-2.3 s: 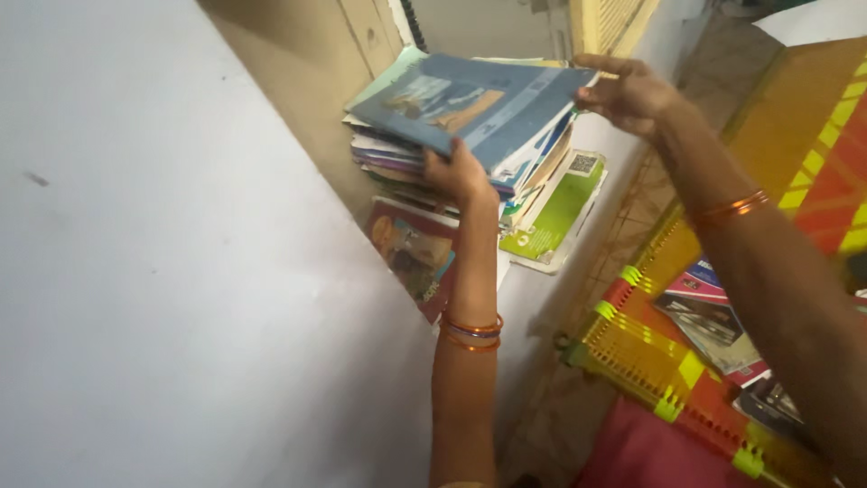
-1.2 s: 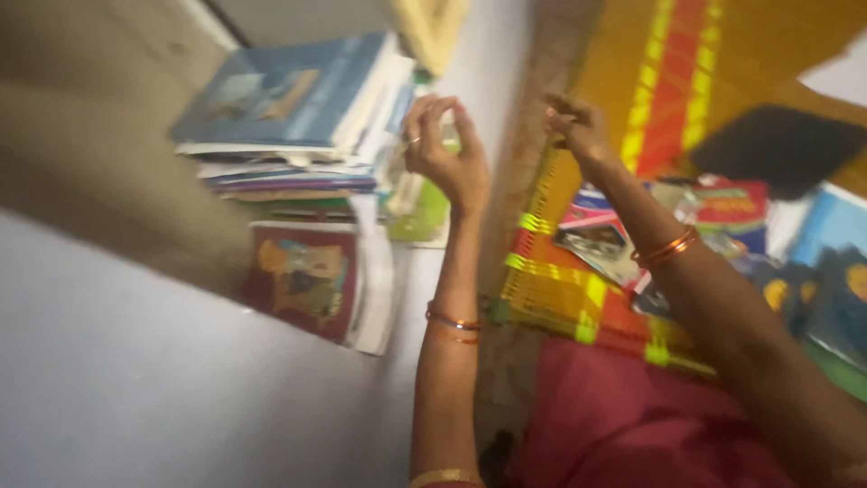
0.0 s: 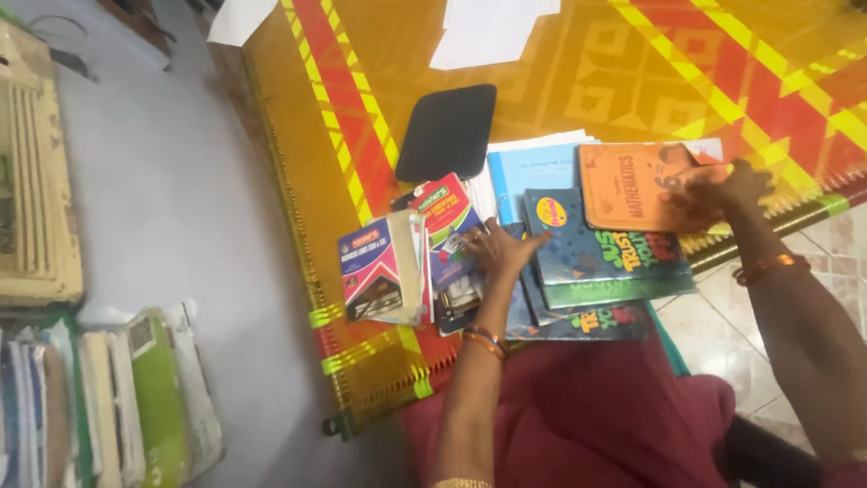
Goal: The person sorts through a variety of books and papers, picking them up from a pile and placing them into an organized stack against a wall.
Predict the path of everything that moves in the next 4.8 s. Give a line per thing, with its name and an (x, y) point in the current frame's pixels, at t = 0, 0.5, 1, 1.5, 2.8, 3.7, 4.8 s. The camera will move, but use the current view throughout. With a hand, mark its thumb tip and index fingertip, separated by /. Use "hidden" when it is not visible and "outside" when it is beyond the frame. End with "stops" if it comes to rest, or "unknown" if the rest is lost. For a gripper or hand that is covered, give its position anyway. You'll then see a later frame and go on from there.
orange mathematics book: (648, 186) (647, 191) (597, 227) (523, 213) (390, 281) (177, 276) outside
dark blue 'Just Trust Me' notebook: (603, 240) (608, 245) (605, 280) (499, 271) (354, 358) stops
green notebook: (616, 289) (622, 290) (623, 293) (509, 282) hidden hidden hidden
dark blue 'Just Trust Me' notebook: (569, 310) (563, 308) (592, 318) (494, 300) hidden hidden hidden
dark blue 'Just Trust Me' notebook: (576, 327) (581, 326) (601, 335) (492, 315) hidden hidden hidden
left hand: (552, 236)/(485, 217) (555, 268)/(505, 267) (581, 273)/(522, 265) (465, 261)/(447, 228) (385, 309)/(380, 313) (191, 351)/(180, 349) outside
right hand: (683, 184)/(735, 156) (675, 217)/(694, 205) (641, 236)/(644, 231) (565, 246)/(579, 241) (417, 263)/(422, 248) (293, 265)/(268, 211) outside

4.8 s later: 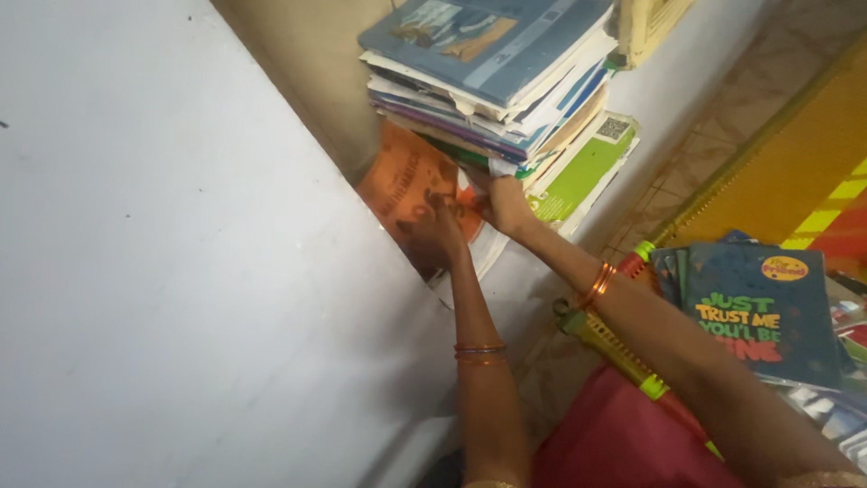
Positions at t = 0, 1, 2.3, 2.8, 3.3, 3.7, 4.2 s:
orange mathematics book: (413, 187) (433, 196) (433, 196) (433, 196) (433, 196) (433, 196) hidden
dark blue 'Just Trust Me' notebook: (759, 312) (759, 312) (729, 306) (769, 254) (732, 62) (468, 74) (420, 182)
left hand: (434, 190)/(406, 213) (660, 201)/(654, 194) (683, 311)/(667, 308) (712, 254)/(703, 251) (644, 124)/(624, 105) (490, 115)/(413, 138) (448, 196)/(413, 213)
right hand: (483, 204)/(469, 167) (693, 196)/(697, 196) (755, 335)/(793, 324) (779, 302)/(776, 301) (781, 161)/(819, 81) (555, 107)/(564, 73) (475, 181)/(466, 163)

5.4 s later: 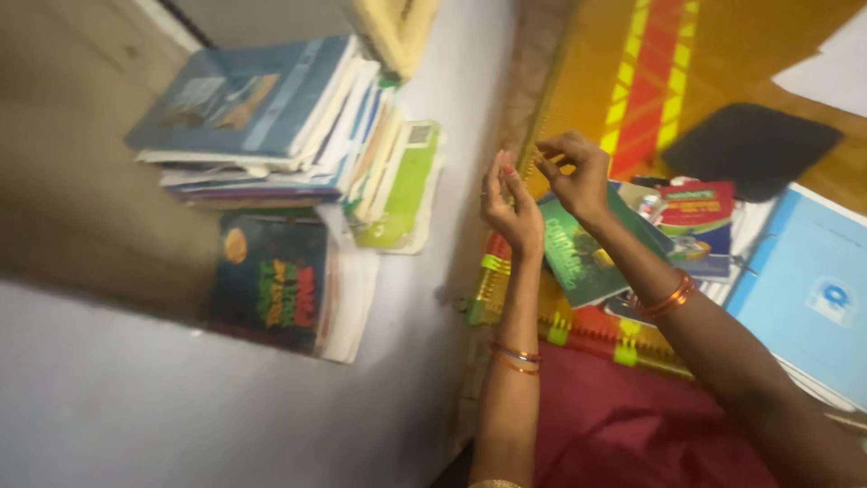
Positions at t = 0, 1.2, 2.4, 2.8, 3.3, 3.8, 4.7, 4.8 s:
green notebook: (593, 255) (581, 243) (197, 188) (232, 272) (251, 281) (271, 288) stops
left hand: (510, 168)/(500, 152) (542, 255)/(532, 254) (218, 194)/(153, 252) (244, 255)/(215, 286) (285, 272)/(254, 288) (382, 164)/(363, 136) (571, 256)/(550, 250) (567, 259)/(547, 253)
right hand: (539, 161)/(539, 143) (611, 240)/(620, 223) (303, 169)/(289, 137) (291, 244)/(274, 230) (314, 267)/(285, 238) (406, 148)/(391, 112) (616, 237)/(634, 212) (615, 237)/(633, 213)

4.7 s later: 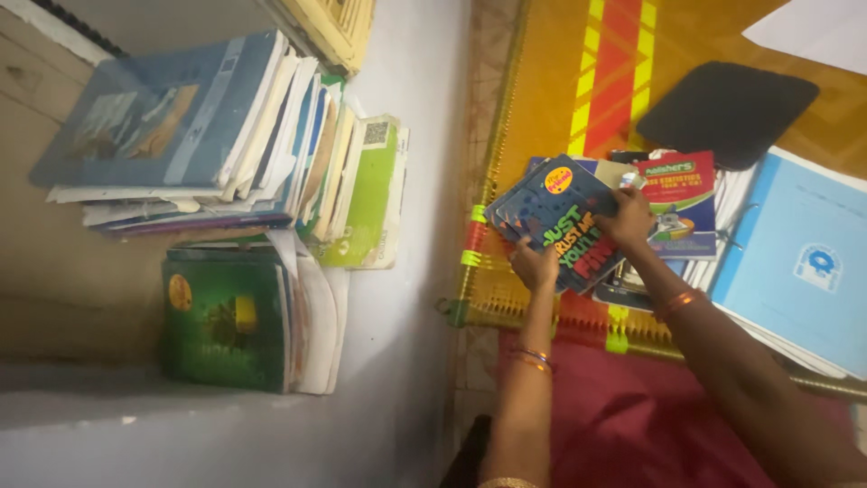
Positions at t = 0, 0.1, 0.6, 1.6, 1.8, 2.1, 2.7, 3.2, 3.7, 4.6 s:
dark blue 'Just Trust Me' notebook: (562, 222) (561, 220) (557, 224) (349, 108) (222, 165) (118, 267) (215, 321) (227, 323) stops
dark blue 'Just Trust Me' notebook: hidden hidden hidden (530, 251) (530, 251) (530, 251) (530, 251) (530, 251) (530, 251) (542, 230)
left hand: (548, 241)/(526, 235) (545, 244)/(523, 238) (528, 237)/(514, 243) (331, 161)/(268, 161) (223, 187)/(135, 239) (149, 270)/(73, 349) (225, 316)/(198, 359) (202, 277)/(184, 273) (446, 160)/(425, 140) (529, 248)/(512, 251)
right hand: (592, 215)/(609, 187) (592, 215)/(608, 188) (588, 218)/(603, 202) (432, 89)/(423, 18) (323, 124)/(297, 57) (198, 230)/(164, 189) (248, 293)/(210, 274) (255, 259)/(214, 262) (494, 147)/(482, 130) (572, 226)/(588, 205)

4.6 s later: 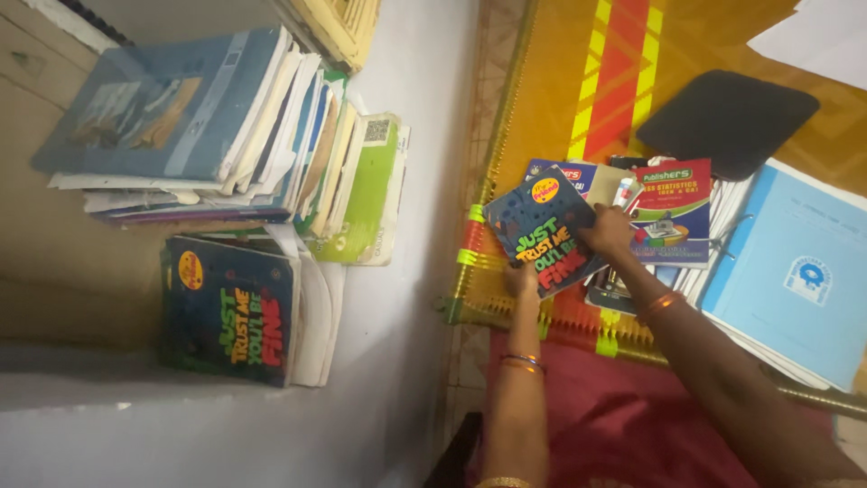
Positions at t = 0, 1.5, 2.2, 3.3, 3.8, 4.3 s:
dark blue 'Just Trust Me' notebook: (546, 233) (260, 128) (174, 295) (204, 300) stops
left hand: (532, 251)/(515, 253) (266, 198)/(197, 193) (195, 315)/(180, 334) (249, 288)/(248, 277) (475, 166)/(471, 149) (643, 154)/(639, 144)
right hand: (577, 230)/(594, 210) (377, 143)/(298, 23) (217, 274)/(166, 256) (290, 291)/(256, 281) (492, 169)/(483, 140) (681, 166)/(689, 135)

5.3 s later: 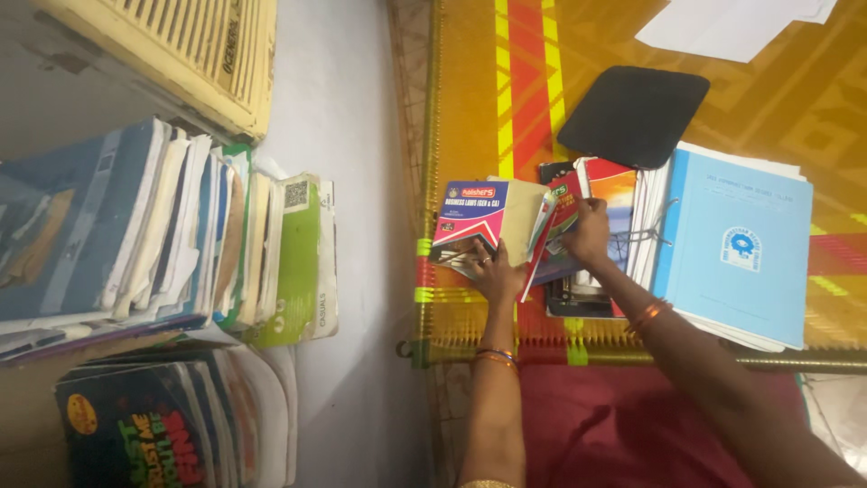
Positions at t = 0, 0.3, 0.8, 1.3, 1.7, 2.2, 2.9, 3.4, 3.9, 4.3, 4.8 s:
red and blue business statistics book: (555, 230) (561, 232) (587, 227) (597, 205) (510, 165) (255, 213) (65, 422) (122, 416) (123, 435) stops
left hand: (533, 260)/(497, 234) (542, 249)/(525, 253) (573, 263)/(546, 250) (579, 228)/(578, 235) (492, 207)/(484, 195) (275, 278)/(254, 273) (104, 449)/outside (153, 422)/(121, 441) (252, 324)/(238, 323) (433, 228)/(411, 217) (521, 268)/(510, 245)
right hand: (568, 236)/(577, 194) (568, 233)/(575, 217) (607, 211)/(616, 203) (611, 181)/(608, 165) (553, 173)/(545, 130) (352, 241)/(301, 169) (145, 399)/(83, 375) (185, 397)/(127, 386) (281, 296)/(266, 289) (453, 205)/(452, 191) (523, 239)/(556, 204)

